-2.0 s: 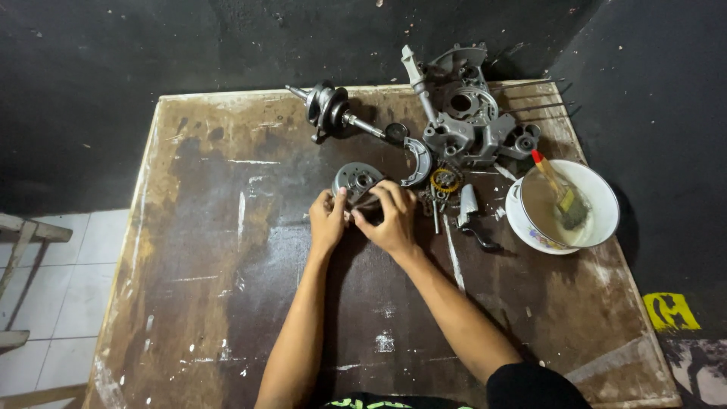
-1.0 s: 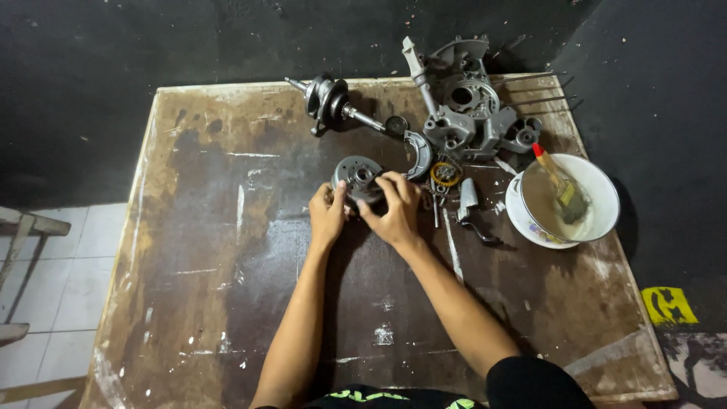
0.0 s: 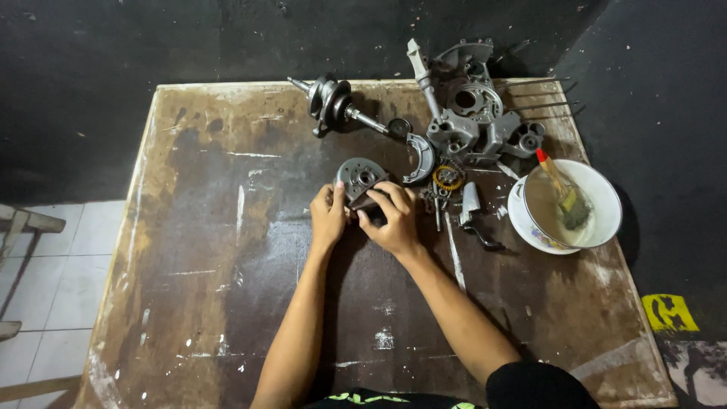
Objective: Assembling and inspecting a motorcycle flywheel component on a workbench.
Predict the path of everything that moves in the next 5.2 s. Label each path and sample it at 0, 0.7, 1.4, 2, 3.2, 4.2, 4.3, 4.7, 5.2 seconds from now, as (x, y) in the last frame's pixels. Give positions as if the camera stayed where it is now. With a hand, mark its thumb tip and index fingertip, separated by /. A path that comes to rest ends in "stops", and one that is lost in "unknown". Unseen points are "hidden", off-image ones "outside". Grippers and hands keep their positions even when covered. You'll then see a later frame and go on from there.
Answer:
small dark folded sandpaper piece: (365, 197) (376, 190) (379, 187) (380, 187) (368, 195) (376, 192) (375, 190) (379, 185) (367, 188)
left hand: (339, 184)/(345, 197) (341, 185)/(345, 199) (341, 185)/(345, 198) (341, 185)/(345, 197) (341, 185)/(344, 199) (346, 188)/(347, 199) (348, 190)/(346, 201) (334, 187)/(344, 190) (350, 198)/(350, 194)
right hand: (362, 209)/(372, 192) (366, 205)/(377, 191) (372, 197)/(381, 185) (371, 198)/(379, 188) (367, 203)/(372, 194) (357, 215)/(377, 188) (360, 212)/(377, 186) stops

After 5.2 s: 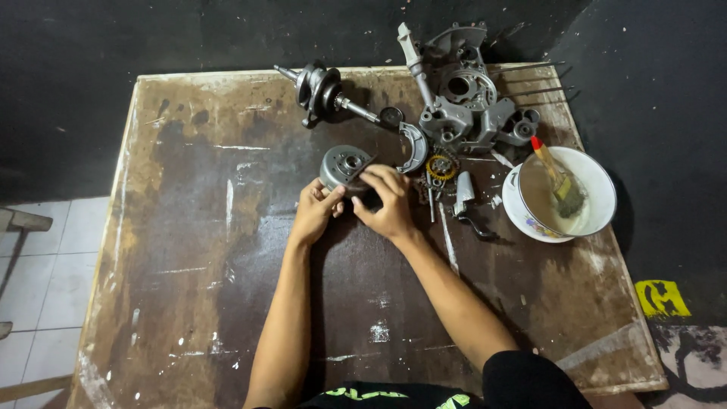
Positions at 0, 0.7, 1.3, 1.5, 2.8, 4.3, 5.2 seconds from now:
small dark folded sandpaper piece: (359, 176) (351, 186) (354, 184) (365, 177) (367, 176) (349, 189) (350, 188)
left hand: (342, 187)/(341, 183) (327, 177)/(339, 185) stops
right hand: (354, 200)/(365, 175) (354, 199)/(358, 183) (356, 196)/(362, 182) (360, 191)/(368, 177) (363, 185)/(366, 177) (352, 202)/(357, 184) (351, 203)/(354, 185)

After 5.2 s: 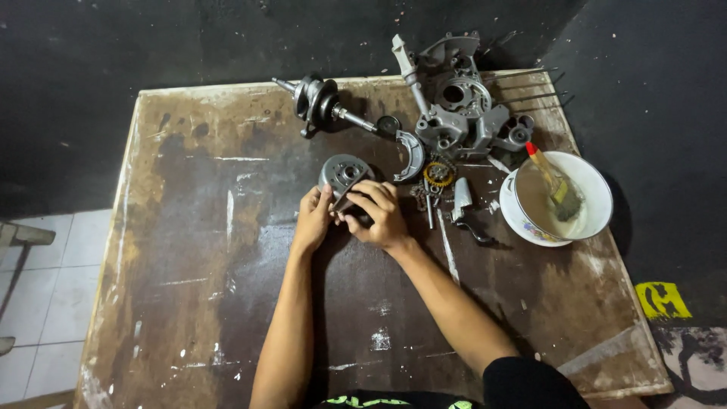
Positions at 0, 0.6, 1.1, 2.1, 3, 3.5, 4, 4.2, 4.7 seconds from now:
small dark folded sandpaper piece: (349, 195) (351, 193) (366, 185) (359, 188) (365, 184) (362, 184) (354, 192) (366, 182) (358, 186)
right hand: (350, 210)/(353, 193) (352, 207)/(355, 192) (359, 198)/(365, 184) (357, 201)/(359, 188) (361, 196)/(367, 180) (358, 200)/(362, 185) (354, 202)/(358, 189) (362, 195)/(365, 184) (354, 201)/(360, 186)

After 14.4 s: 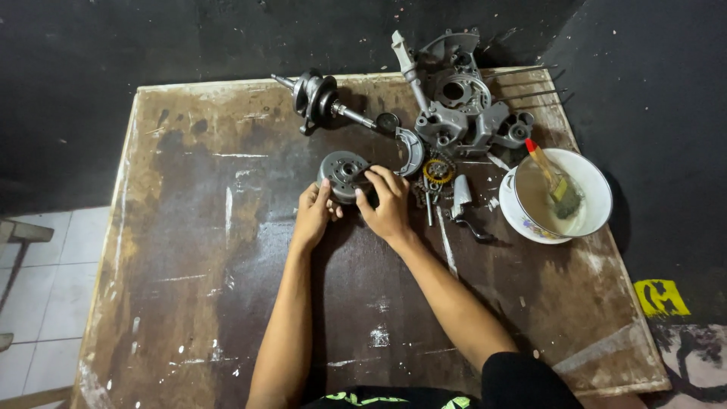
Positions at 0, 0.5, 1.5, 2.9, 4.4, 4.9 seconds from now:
small dark folded sandpaper piece: (362, 178) (348, 195) (351, 200) (356, 193) (363, 188) (349, 199)
right hand: (358, 193)/(364, 178) (349, 207)/(356, 188) (351, 211)/(357, 191) (348, 210)/(360, 188) (353, 204)/(365, 185) (351, 209)/(358, 193)

